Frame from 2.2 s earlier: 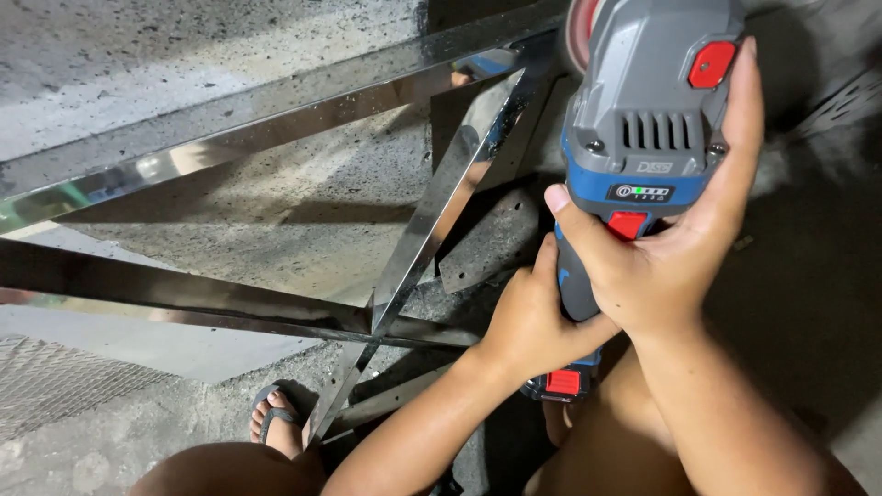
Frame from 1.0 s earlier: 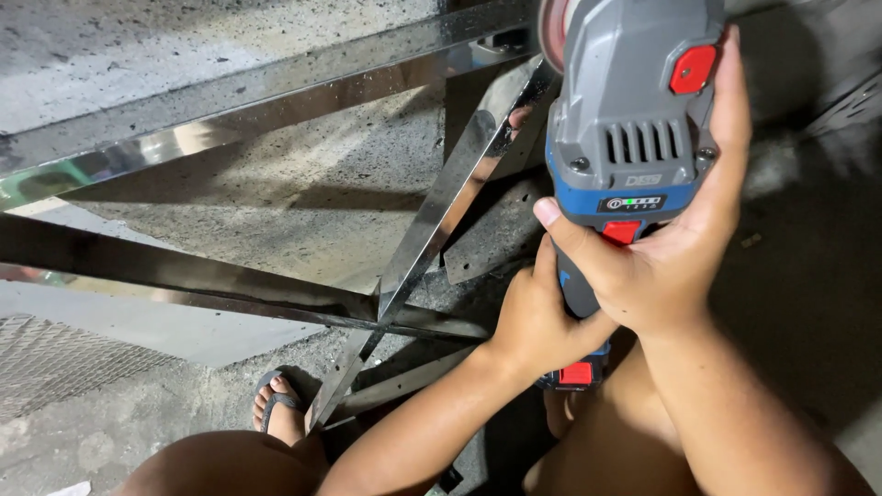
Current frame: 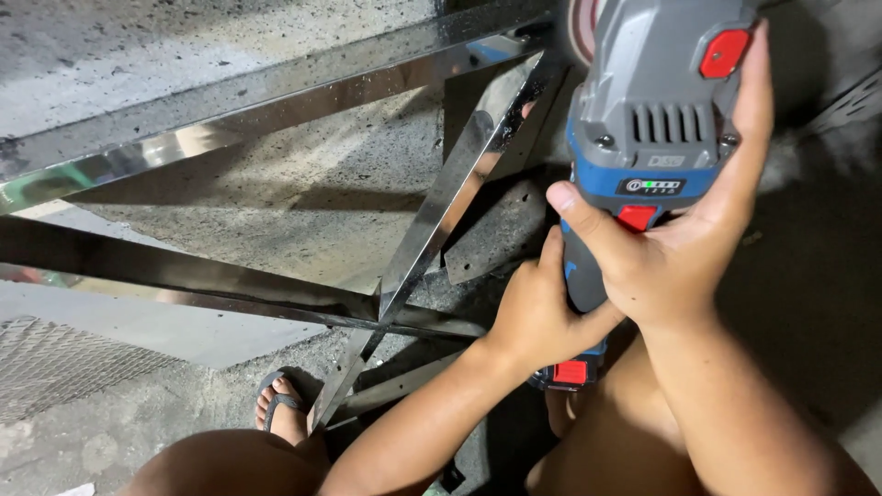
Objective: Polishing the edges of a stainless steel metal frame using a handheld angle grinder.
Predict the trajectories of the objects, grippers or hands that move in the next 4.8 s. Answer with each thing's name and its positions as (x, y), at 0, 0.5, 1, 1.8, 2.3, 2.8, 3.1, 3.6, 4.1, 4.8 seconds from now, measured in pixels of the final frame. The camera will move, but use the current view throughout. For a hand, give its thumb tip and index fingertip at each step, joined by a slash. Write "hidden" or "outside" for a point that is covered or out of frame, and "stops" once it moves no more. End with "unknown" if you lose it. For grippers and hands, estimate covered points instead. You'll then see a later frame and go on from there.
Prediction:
gray and blue cordless angle grinder: (656, 163) (627, 173) (653, 160) (651, 156) (640, 162) (626, 164) (640, 159) (665, 146) (657, 158) (728, 138)
left hand: (624, 298)/(582, 238) (615, 298)/(565, 225) (626, 295)/(582, 231) (626, 295)/(582, 228) (621, 294)/(570, 222) (614, 296)/(565, 224) (620, 291)/(571, 221) (633, 290)/(592, 235) (632, 292)/(583, 229) (665, 294)/(636, 206)
right hand: (562, 185)/(763, 43) (541, 200)/(724, 44) (559, 184)/(766, 39) (554, 182)/(763, 36) (546, 194)/(743, 36) (531, 195)/(732, 33) (543, 191)/(745, 32) (564, 164)/(790, 26) (559, 184)/(765, 34) (627, 152)/(879, 8)

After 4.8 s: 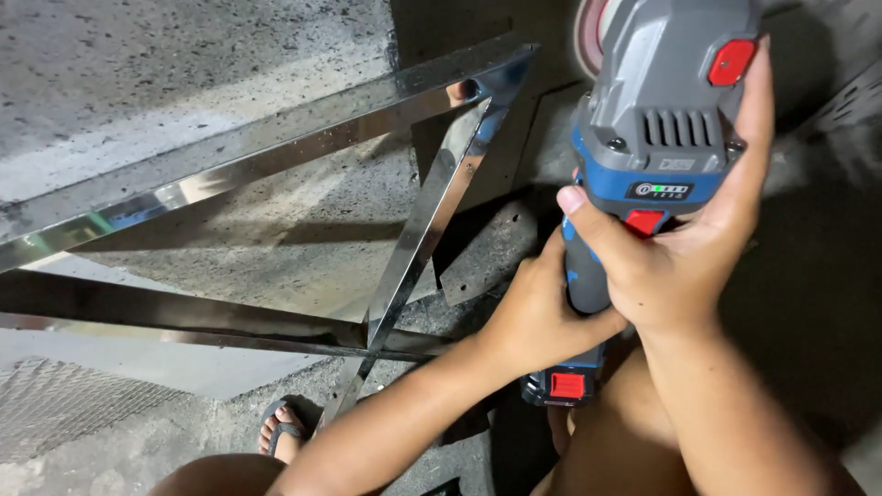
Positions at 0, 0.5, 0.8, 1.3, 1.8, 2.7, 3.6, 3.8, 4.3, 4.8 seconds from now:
gray and blue cordless angle grinder: (664, 165) (634, 174) (624, 177) (606, 184) (620, 174) (616, 181) (624, 182) (614, 185) (585, 204) (605, 191)
left hand: (628, 311)/(598, 227) (613, 305)/(588, 225) (608, 302)/(584, 230) (603, 302)/(571, 222) (608, 301)/(579, 229) (607, 304)/(573, 222) (606, 300)/(578, 230) (602, 300)/(570, 225) (597, 300)/(573, 244) (602, 304)/(572, 233)
right hand: (571, 183)/(764, 54) (546, 189)/(718, 67) (539, 191)/(706, 67) (525, 203)/(680, 69) (532, 192)/(695, 66) (531, 202)/(696, 72) (537, 203)/(707, 73) (528, 205)/(695, 75) (508, 228)/(648, 90) (522, 212)/(680, 82)

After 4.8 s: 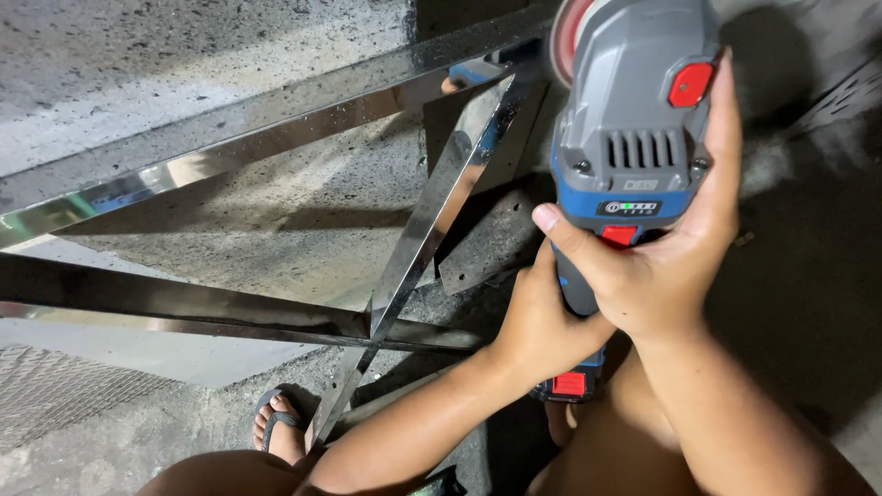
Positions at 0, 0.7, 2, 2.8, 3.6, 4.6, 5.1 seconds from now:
gray and blue cordless angle grinder: (631, 183) (633, 186) (595, 214) (573, 225) (582, 223) (586, 223) (596, 217)
left hand: (620, 301)/(588, 226) (619, 304)/(586, 227) (610, 305)/(593, 241) (596, 304)/(590, 256) (599, 308)/(590, 252) stops
right hand: (546, 204)/(731, 66) (545, 209)/(724, 74) (521, 238)/(671, 88) (503, 247)/(643, 102) (509, 246)/(653, 97) (513, 243)/(655, 101) (523, 239)/(670, 103)

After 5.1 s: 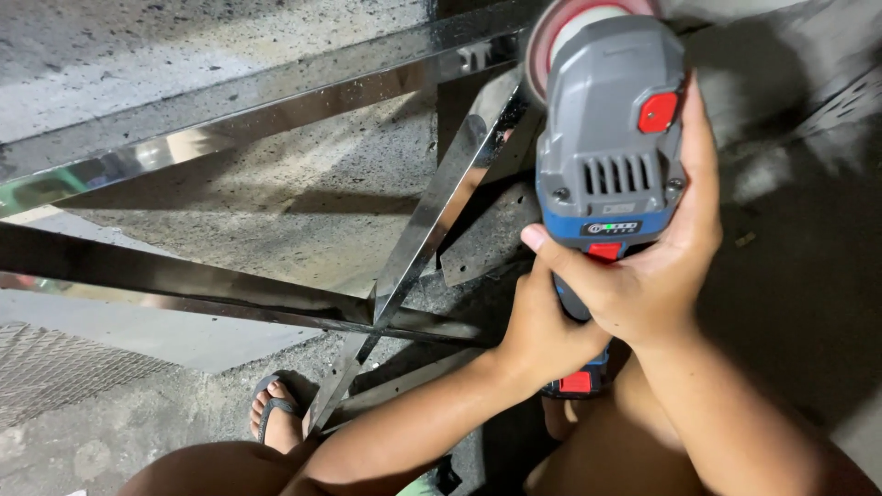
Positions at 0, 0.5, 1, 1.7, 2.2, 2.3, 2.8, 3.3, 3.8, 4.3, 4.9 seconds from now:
gray and blue cordless angle grinder: (611, 207) (589, 216) (586, 220) (596, 211) (645, 177) (651, 171) (596, 197) (626, 179) (612, 192) (686, 168) (666, 172)
left hand: (614, 302)/(595, 245) (603, 298)/(594, 245) (599, 300)/(587, 245) (602, 303)/(581, 242) (615, 297)/(581, 229) (618, 296)/(583, 236) (598, 298)/(570, 232) (607, 299)/(578, 223) (605, 297)/(578, 235) (638, 294)/(608, 237) (631, 294)/(602, 227)
right hand: (538, 226)/(696, 89) (517, 235)/(671, 90) (514, 241)/(661, 94) (522, 230)/(682, 89) (552, 200)/(747, 62) (553, 189)/(752, 58) (515, 212)/(688, 63) (534, 196)/(731, 63) (526, 215)/(702, 66) (591, 184)/(792, 68) (572, 189)/(775, 64)

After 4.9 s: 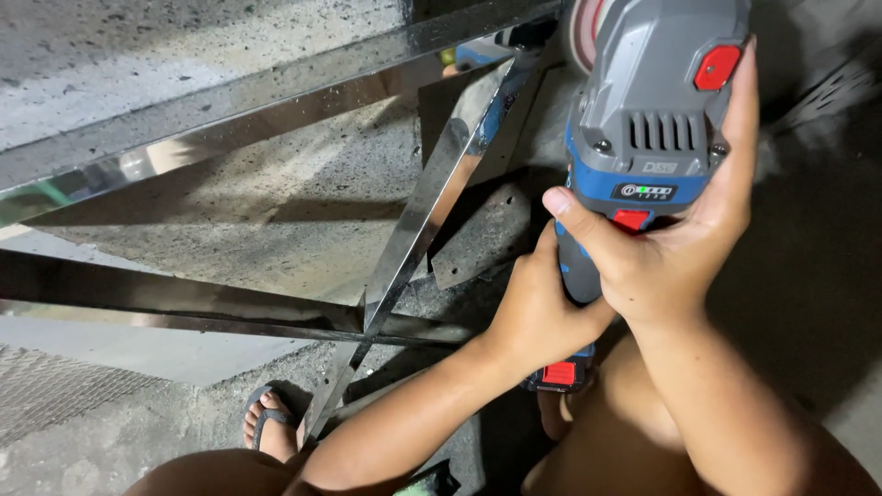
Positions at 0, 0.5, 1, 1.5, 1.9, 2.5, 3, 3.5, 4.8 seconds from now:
gray and blue cordless angle grinder: (649, 168) (627, 187) (625, 184) (616, 196) (624, 187) (658, 153) (639, 162) (655, 150) (618, 192)
left hand: (619, 292)/(589, 225) (610, 299)/(581, 230) (609, 296)/(581, 224) (606, 299)/(579, 235) (611, 296)/(581, 231) (619, 276)/(595, 214) (615, 282)/(584, 200) (615, 276)/(592, 219) (604, 295)/(578, 228)
right hand: (556, 188)/(752, 58) (542, 206)/(726, 72) (542, 203)/(724, 69) (534, 212)/(706, 80) (542, 206)/(721, 75) (562, 172)/(765, 45) (550, 181)/(748, 46) (563, 168)/(765, 43) (535, 205)/(714, 79)

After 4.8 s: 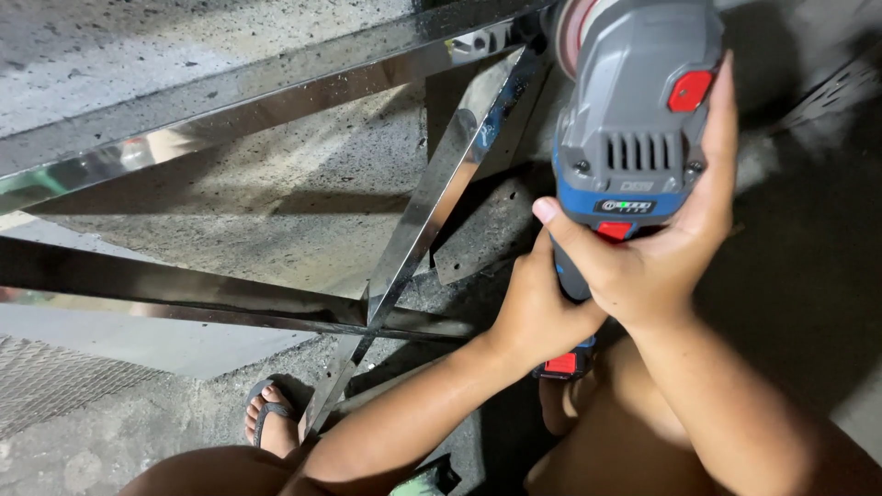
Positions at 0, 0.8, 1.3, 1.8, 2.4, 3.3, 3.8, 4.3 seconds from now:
gray and blue cordless angle grinder: (627, 185) (609, 196) (602, 196) (638, 198) (609, 199) (592, 217) (620, 196) (586, 227)
left hand: (611, 290)/(585, 223) (604, 290)/(580, 220) (605, 289)/(577, 219) (615, 295)/(583, 228) (609, 293)/(582, 223) (607, 294)/(593, 234) (610, 295)/(584, 226) (604, 296)/(598, 241)
right hand: (544, 197)/(731, 68) (534, 209)/(706, 82) (528, 206)/(700, 75) (552, 212)/(746, 79) (534, 210)/(703, 82) (523, 229)/(666, 97) (540, 211)/(716, 82) (520, 238)/(656, 109)

